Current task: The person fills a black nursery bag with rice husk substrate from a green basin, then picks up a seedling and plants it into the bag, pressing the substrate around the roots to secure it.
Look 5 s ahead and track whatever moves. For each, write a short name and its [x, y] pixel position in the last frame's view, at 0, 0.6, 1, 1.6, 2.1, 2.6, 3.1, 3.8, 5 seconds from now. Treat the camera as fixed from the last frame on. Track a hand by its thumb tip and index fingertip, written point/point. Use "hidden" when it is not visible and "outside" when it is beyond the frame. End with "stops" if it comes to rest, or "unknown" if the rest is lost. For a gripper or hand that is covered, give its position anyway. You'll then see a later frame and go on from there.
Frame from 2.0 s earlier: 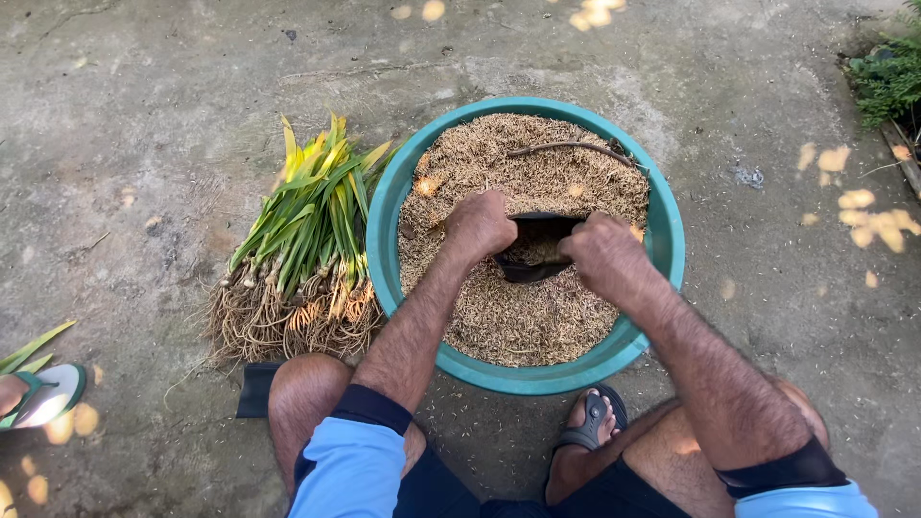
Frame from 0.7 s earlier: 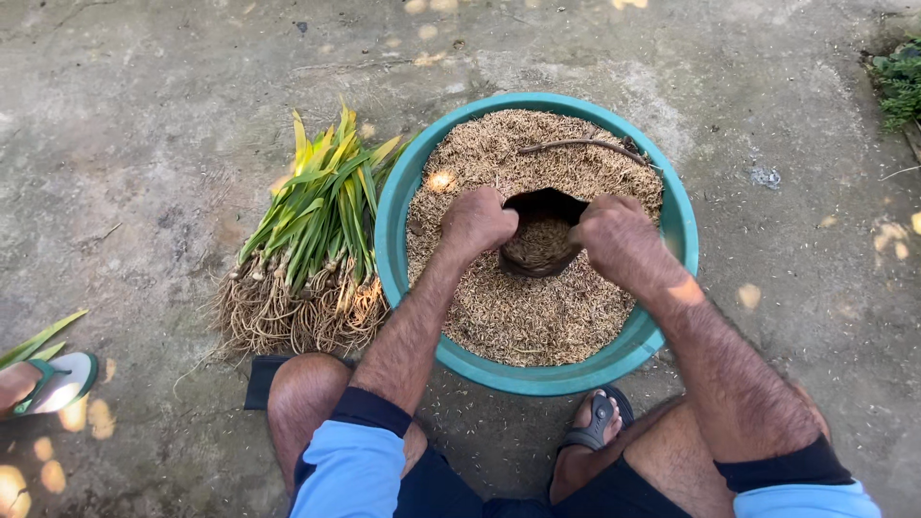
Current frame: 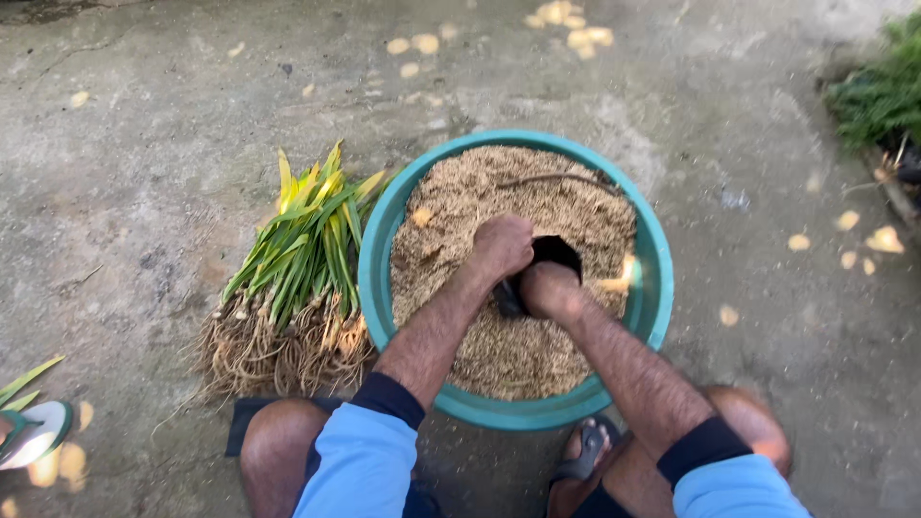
left hand: [520, 245]/[520, 246] [502, 255]/[497, 255] [523, 241]/[523, 232] [539, 244]/[535, 220] [511, 233]/[514, 236] [511, 248]/[498, 245] [508, 244]/[493, 241] [533, 293]/[537, 293] [500, 248]/[504, 235]
right hand: [524, 288]/[526, 291] [568, 290]/[555, 294] [520, 341]/[522, 301] [543, 290]/[534, 291] [536, 301]/[524, 281] [559, 300]/[549, 301] [571, 293]/[545, 285] [583, 276]/[579, 281] [512, 370]/[517, 338]

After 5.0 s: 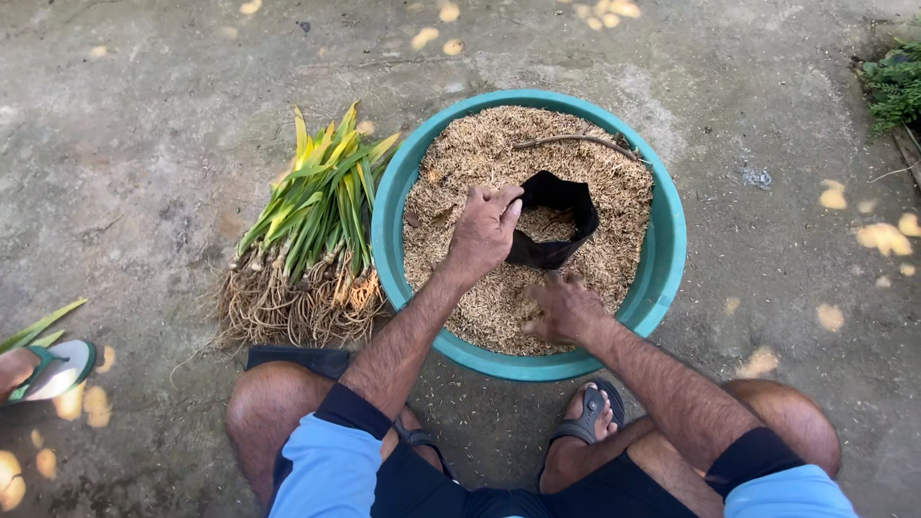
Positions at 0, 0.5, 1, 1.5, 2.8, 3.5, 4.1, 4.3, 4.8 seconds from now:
left hand: [519, 205]/[524, 193] [532, 196]/[531, 196] [531, 210]/[541, 181] [516, 216]/[537, 182] [533, 198]/[536, 173] [547, 185]/[542, 191] [531, 190]/[556, 189] [526, 184]/[555, 175] [534, 205]/[518, 215]
right hand: [523, 330]/[529, 300] [567, 319]/[556, 298] [585, 202]/[604, 166] [564, 187]/[551, 179] [556, 312]/[562, 309] [614, 210]/[626, 183] [546, 236]/[540, 233] [547, 235]/[545, 232] [545, 244]/[535, 245]

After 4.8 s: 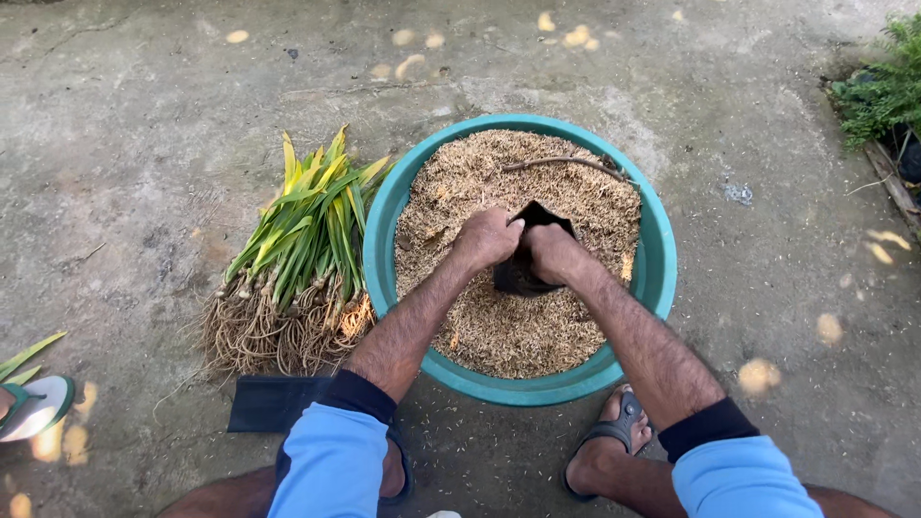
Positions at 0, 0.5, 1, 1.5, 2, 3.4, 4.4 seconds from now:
left hand: [525, 224]/[509, 234] [506, 217]/[503, 228] [518, 295]/[494, 249] [500, 231]/[497, 256] [510, 241]/[505, 255] [510, 229]/[499, 232] [512, 200]/[519, 208]
right hand: [537, 263]/[527, 263] [524, 257]/[517, 262] [572, 272]/[542, 264] [569, 243]/[548, 253] [539, 270]/[539, 270] [591, 277]/[576, 272] [544, 279]/[530, 274]

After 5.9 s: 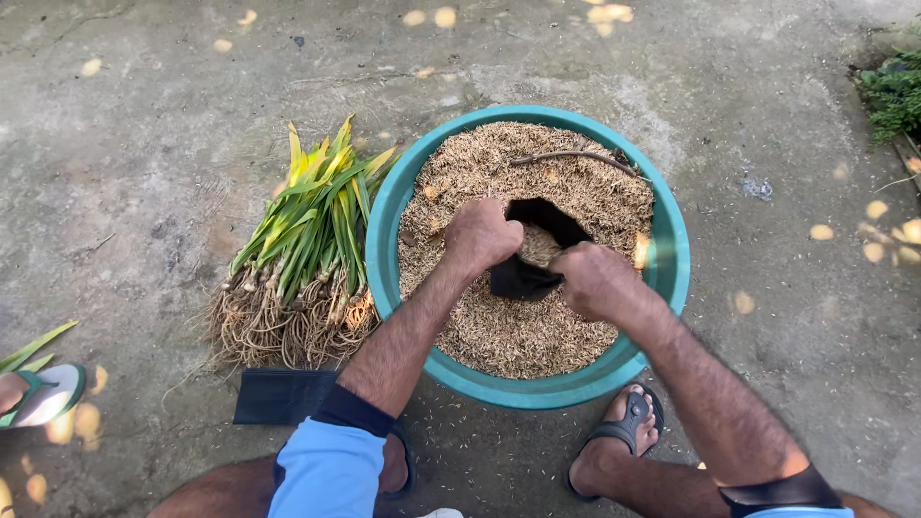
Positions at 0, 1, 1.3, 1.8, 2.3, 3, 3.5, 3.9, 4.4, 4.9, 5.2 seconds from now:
black nursery bag: [538, 249] [529, 250] [531, 252] [518, 251] [529, 247] [538, 264] [541, 258] [544, 255] [529, 255] [537, 260] [542, 254]
left hand: [512, 229]/[502, 230] [510, 217]/[507, 225] [506, 231]/[491, 222] [503, 219]/[495, 224] [507, 221]/[501, 230] [526, 233]/[519, 238] [508, 233]/[500, 238] [535, 225]/[531, 212] [514, 226]/[509, 229] [526, 226]/[519, 195] [532, 224]/[536, 223]
right hand: [576, 281]/[559, 284] [522, 301]/[514, 275] [576, 279]/[550, 277] [516, 271]/[515, 273] [552, 279]/[547, 283] [535, 283]/[536, 288] [549, 285]/[547, 283] [563, 267]/[545, 269] [535, 261]/[519, 267] [578, 274]/[558, 271] [543, 280]/[536, 271]

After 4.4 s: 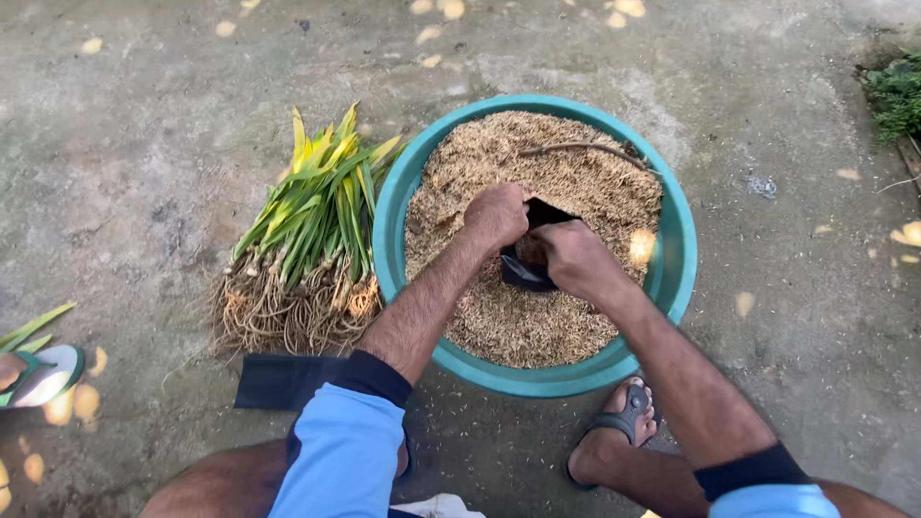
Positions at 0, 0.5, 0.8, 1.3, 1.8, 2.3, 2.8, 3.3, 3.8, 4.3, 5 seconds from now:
black nursery bag: [540, 245] [548, 250] [550, 244] [551, 234] [553, 230] [547, 231] [542, 238] [553, 231] stops
left hand: [525, 214]/[519, 218] [539, 214]/[532, 183] [542, 213]/[545, 213] [513, 222]/[513, 234] [536, 202]/[537, 204] [528, 197]/[529, 202] [530, 200]/[529, 203] [521, 232]/[508, 201] [530, 287]/[502, 222] [532, 284]/[498, 215] [509, 237]/[515, 241]
right hand: [546, 250]/[529, 256] [589, 264]/[568, 261] [551, 270]/[544, 261] [583, 250]/[574, 258] [583, 258]/[574, 265] [535, 256]/[537, 260] [541, 248]/[533, 246] [567, 281]/[563, 279] [594, 230]/[588, 227] [578, 250]/[559, 239] [604, 254]/[595, 260]

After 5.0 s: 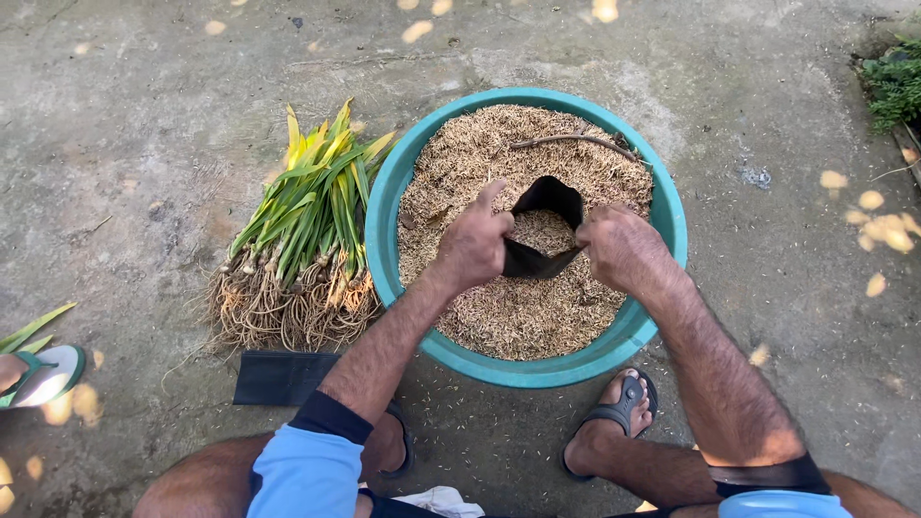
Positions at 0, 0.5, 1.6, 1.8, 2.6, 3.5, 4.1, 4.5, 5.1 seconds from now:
left hand: [501, 233]/[507, 237] [505, 228]/[501, 224] [507, 207]/[507, 212] [511, 185]/[497, 206] [512, 246]/[505, 215] [531, 219]/[502, 209] [508, 251]/[502, 223] [515, 247]/[507, 214] [505, 266]/[519, 253]
right hand: [596, 248]/[588, 255] [545, 259]/[544, 261] [527, 246]/[527, 250] [535, 227]/[532, 234] [548, 265]/[538, 264] [570, 263]/[552, 270] [578, 275]/[542, 264] [555, 279]/[547, 283] [595, 229]/[574, 234]

